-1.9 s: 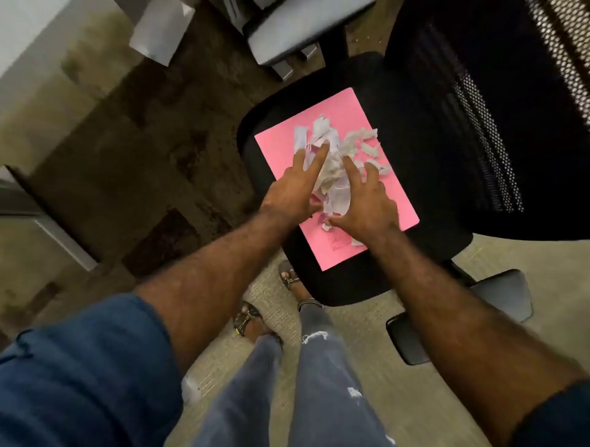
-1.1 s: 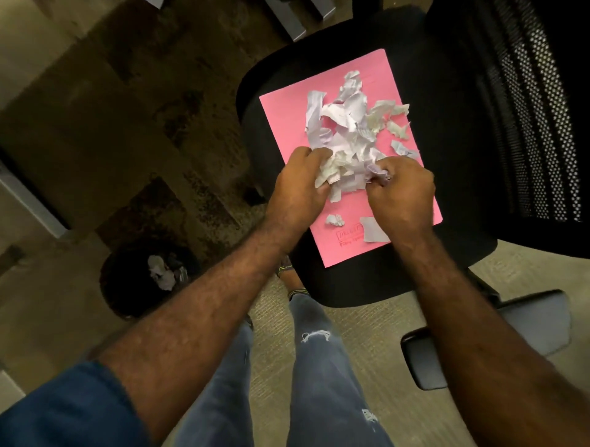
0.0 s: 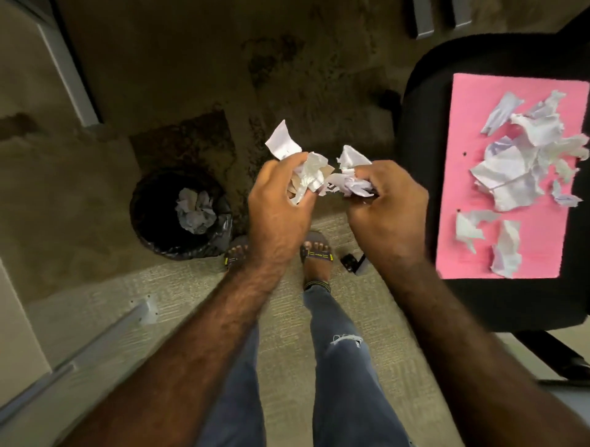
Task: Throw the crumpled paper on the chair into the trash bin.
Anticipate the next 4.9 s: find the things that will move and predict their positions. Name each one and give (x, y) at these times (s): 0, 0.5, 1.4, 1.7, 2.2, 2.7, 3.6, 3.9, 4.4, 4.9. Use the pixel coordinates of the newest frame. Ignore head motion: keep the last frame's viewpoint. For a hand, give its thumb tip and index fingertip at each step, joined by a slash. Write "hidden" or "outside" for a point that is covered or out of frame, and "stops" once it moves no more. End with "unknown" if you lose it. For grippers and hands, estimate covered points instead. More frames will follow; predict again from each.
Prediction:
bunch of crumpled white paper: (302, 168) (152, 203) (147, 221) hidden hidden hidden hidden hidden hidden hidden
bunch of crumpled lilac-white paper: (351, 175) (180, 202) (158, 220) hidden hidden hidden hidden hidden hidden hidden
pair of torn white paper scraps: (490, 240) (490, 240) (490, 240) (490, 240) (490, 240) (490, 240) (493, 240) (470, 242) (409, 225) (279, 218)
left hand: (315, 185)/(304, 156) (170, 213)/(150, 193) (167, 237)/(143, 214) (201, 233)/(179, 208) (308, 218)/(299, 188) (436, 239)/(440, 202) (468, 243)/(483, 220) (452, 234)/(461, 227) (393, 219)/(403, 213) (262, 219)/(268, 212)
right hand: (352, 186)/(352, 177) (194, 214)/(183, 199) (176, 229)/(152, 207) (207, 229)/(195, 196) (323, 222)/(322, 183) (449, 232)/(492, 180) (471, 256)/(518, 218) (461, 245)/(479, 230) (411, 224)/(415, 217) (284, 218)/(286, 207)

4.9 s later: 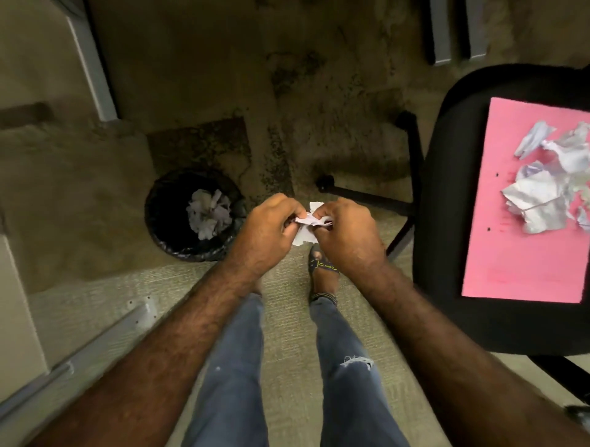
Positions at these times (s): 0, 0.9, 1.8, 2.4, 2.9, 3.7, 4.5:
pair of torn white paper scraps: (311, 224) (169, 217) hidden hidden hidden hidden hidden
large bunch of crumpled white paper: (544, 192) (544, 192) (544, 192) (544, 192) (544, 192) (535, 194) (499, 184)
small white paper scrap: hidden hidden hidden hidden hidden (571, 150) (482, 143)
left hand: (293, 224)/(301, 218) (149, 238)/(149, 214) (262, 210)/(262, 182) (432, 182)/(441, 150) (539, 218)/(551, 169) (548, 208)/(549, 175) (480, 189)/(485, 184)
right hand: (316, 224)/(318, 214) (175, 224)/(164, 203) (280, 210)/(278, 176) (449, 186)/(470, 144) (545, 201)/outside (529, 205)/(558, 178) (516, 189)/(521, 200)

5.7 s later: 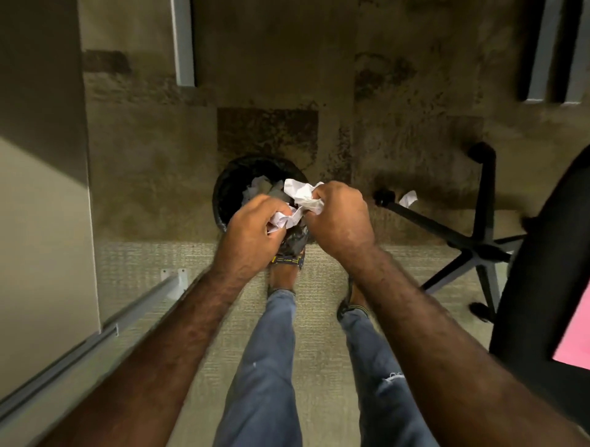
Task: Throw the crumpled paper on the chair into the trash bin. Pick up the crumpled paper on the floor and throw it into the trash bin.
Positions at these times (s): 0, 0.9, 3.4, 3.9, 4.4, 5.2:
large bunch of crumpled white paper: (297, 203) (259, 210) hidden hidden hidden hidden
small white paper scrap: (408, 198) (408, 198) hidden hidden (393, 177) (294, 192)
left hand: (285, 221)/(291, 213) (254, 225)/(244, 190) (361, 216)/(353, 199) (364, 214)/(356, 197) (367, 197)/(359, 176) (277, 187)/(268, 161)
right hand: (313, 208)/(313, 206) (261, 217)/(267, 186) unknown

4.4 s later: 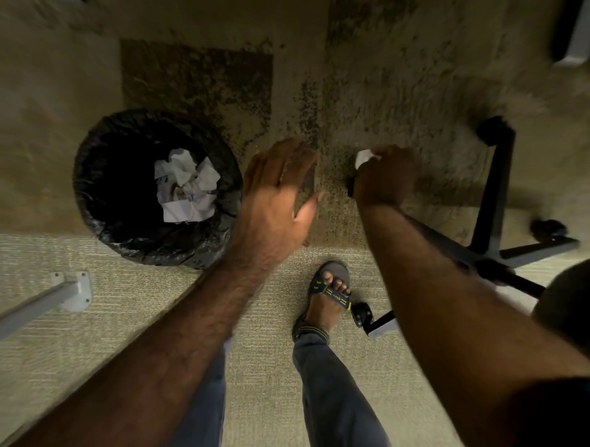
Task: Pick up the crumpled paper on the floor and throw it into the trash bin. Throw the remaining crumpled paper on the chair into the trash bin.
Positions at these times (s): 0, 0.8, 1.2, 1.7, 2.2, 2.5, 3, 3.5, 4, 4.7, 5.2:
small white paper scrap: (365, 159) (83, 180) (49, 207) hidden hidden hidden hidden hidden hidden hidden hidden
left hand: (318, 191)/(306, 153) (112, 166)/(81, 107) (95, 179)/(64, 126) (193, 198)/(168, 137) (517, 261)/outside outside outside outside outside outside outside
right hand: (375, 154)/(375, 150) (184, 196)/(175, 181) (152, 217)/(142, 198) (245, 234)/(257, 191) (585, 301)/outside outside outside outside outside outside outside

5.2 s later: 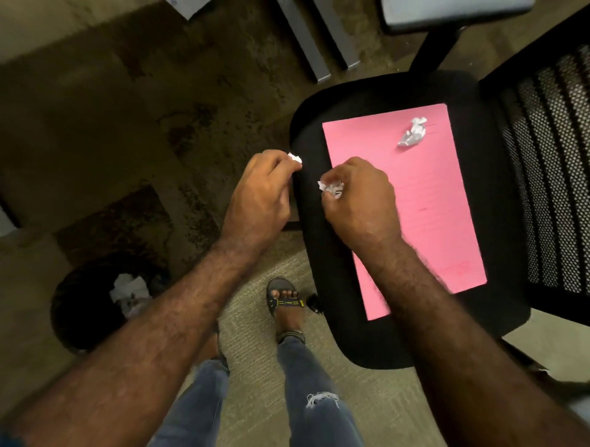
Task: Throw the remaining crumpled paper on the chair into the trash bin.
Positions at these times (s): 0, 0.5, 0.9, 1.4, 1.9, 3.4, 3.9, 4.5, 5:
folded white paper scraps: (294, 159) (160, 208) (71, 277) (56, 335) hidden hidden hidden hidden hidden
small crumpled paper scraps: (331, 188) (186, 230) (85, 287) (46, 331) hidden hidden hidden hidden hidden
small crumpled white paper wad: (413, 133) (413, 133) (413, 133) (413, 133) (413, 133) (413, 133) (373, 154) (187, 182) (70, 263)
left hand: (275, 181)/(292, 166) (136, 241)/(148, 218) (48, 317)/(50, 291) (34, 356)/(11, 332) (59, 326)/(25, 306) (296, 215)/(280, 181) (276, 215)/(256, 182) (141, 261)/(108, 235) (22, 330)/outside
right hand: (331, 187)/(325, 178) (178, 228)/(174, 223) (71, 291)/(69, 288) (26, 341)/(25, 330) (60, 319)/(52, 293) (383, 137)/(402, 111) (368, 152)/(365, 147) (178, 201)/(167, 194) (56, 287)/(56, 285)

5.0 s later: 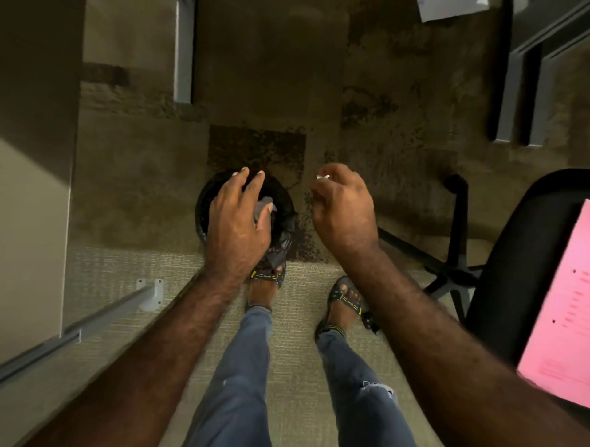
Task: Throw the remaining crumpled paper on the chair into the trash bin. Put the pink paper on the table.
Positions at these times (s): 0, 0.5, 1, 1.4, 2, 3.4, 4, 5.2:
pink paper folder: (562, 318) (562, 318) (562, 318) (562, 318) (562, 318) (545, 297) outside outside
small crumpled white paper wad: (324, 177) (254, 202) hidden hidden hidden hidden hidden hidden
left hand: (266, 205)/(255, 172) (223, 199)/(209, 170) (248, 197)/(238, 169) (321, 201)/(313, 172) (458, 229)/(458, 198) (519, 290)/(516, 292) (570, 300)/(576, 307) unknown
right hand: (323, 192)/(313, 189) (254, 208)/(251, 193) (275, 211)/(279, 183) (356, 206)/(367, 178) (505, 232)/(523, 213) outside outside unknown

